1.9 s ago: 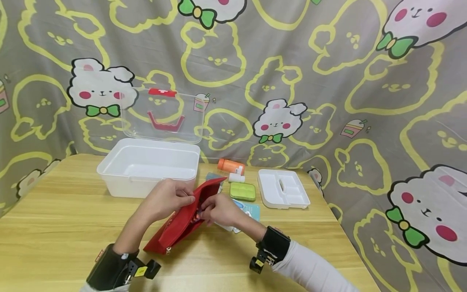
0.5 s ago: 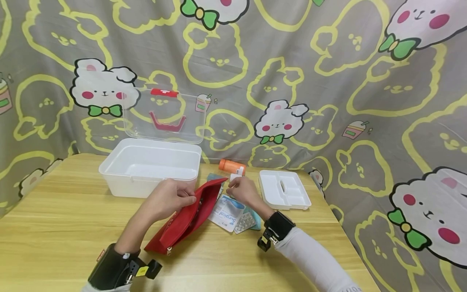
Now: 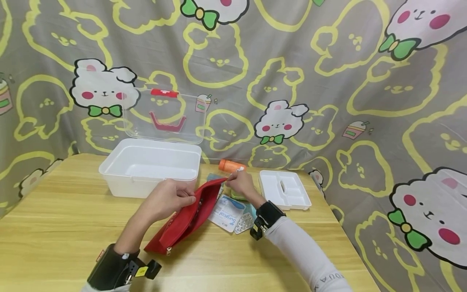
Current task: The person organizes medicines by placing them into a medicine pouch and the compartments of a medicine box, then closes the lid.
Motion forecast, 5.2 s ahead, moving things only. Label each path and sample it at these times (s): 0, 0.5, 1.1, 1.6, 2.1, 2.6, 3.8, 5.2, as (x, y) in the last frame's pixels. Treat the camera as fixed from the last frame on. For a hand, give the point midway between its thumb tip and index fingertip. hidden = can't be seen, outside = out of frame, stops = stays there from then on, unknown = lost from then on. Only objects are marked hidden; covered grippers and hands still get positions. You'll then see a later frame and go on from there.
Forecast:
silver pill blister pack: hidden hidden hidden hidden (221, 190) (225, 185) (230, 187) (209, 206)
right hand: (226, 186) (226, 187) (226, 190) (225, 190) (225, 189) (229, 183) (238, 179) (221, 192)

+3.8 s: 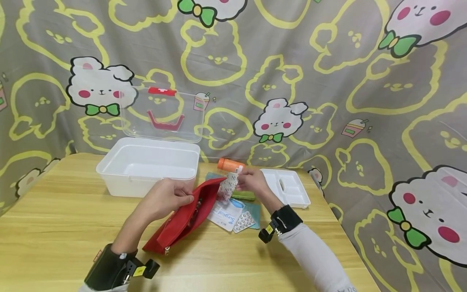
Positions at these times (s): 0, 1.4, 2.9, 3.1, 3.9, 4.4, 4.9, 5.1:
silver pill blister pack: (228, 186) (208, 205) hidden hidden hidden hidden hidden hidden
right hand: (237, 178) (219, 191) (212, 191) (214, 192) (237, 200) (245, 214) (244, 219) (243, 219)

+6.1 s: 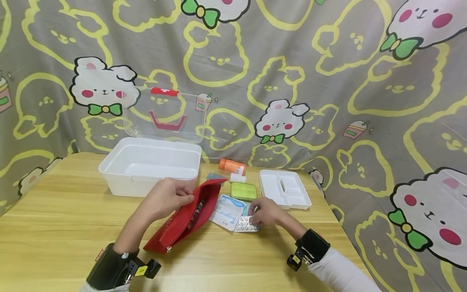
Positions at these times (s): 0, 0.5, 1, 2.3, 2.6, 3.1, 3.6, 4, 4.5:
silver blister pack of round pills: (247, 224) (252, 223) (240, 222) (220, 217) (204, 216) (193, 223) hidden hidden hidden
right hand: (251, 220) (257, 216) (242, 214) (224, 208) (210, 211) (197, 219) (198, 218) (207, 210) (228, 203)

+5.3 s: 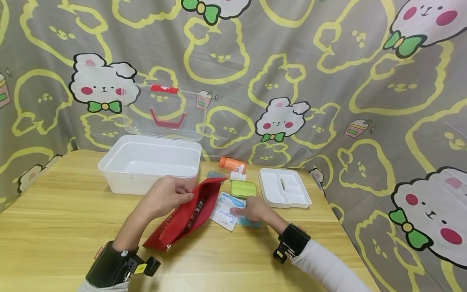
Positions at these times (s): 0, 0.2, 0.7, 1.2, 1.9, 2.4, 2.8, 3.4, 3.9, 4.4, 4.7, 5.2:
white and blue surgical dressing packet: (228, 212) (227, 212) (229, 215) (232, 219) (230, 217) (232, 211) (234, 210) (237, 212) (233, 212) (213, 209) (205, 207) (203, 205)
right hand: (239, 215) (238, 216) (242, 219) (242, 215) (239, 209) (242, 204) (244, 201) (246, 202) (241, 201) (222, 200) (217, 200) (210, 200)

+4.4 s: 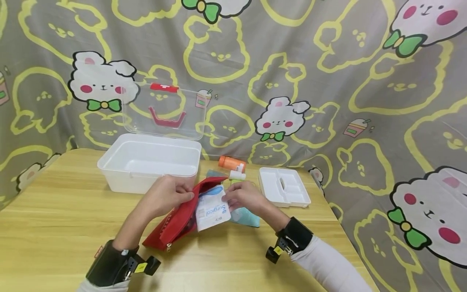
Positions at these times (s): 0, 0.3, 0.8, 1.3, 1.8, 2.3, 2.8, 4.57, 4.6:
white and blue surgical dressing packet: (212, 208) (205, 206) (203, 204) (202, 202) (201, 204) stops
right hand: (222, 199) (216, 199) (210, 199) (207, 199) (202, 203) (199, 208) (201, 207) (236, 212) (237, 212)

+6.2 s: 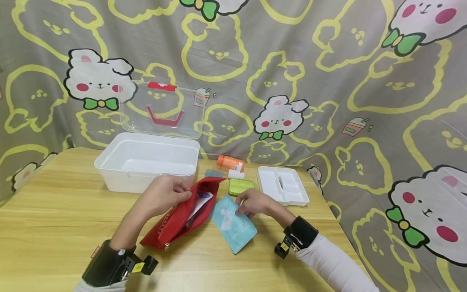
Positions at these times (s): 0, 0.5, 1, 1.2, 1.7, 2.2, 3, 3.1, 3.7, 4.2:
flat teal packet: (234, 224) (234, 215) (237, 216) (239, 216) (238, 212) (219, 210) (202, 209) (201, 210) (197, 212) (193, 213)
right hand: (237, 214) (239, 207) (243, 206) (244, 206) (243, 202) (228, 203) (212, 203) (210, 204) (203, 209) (197, 213)

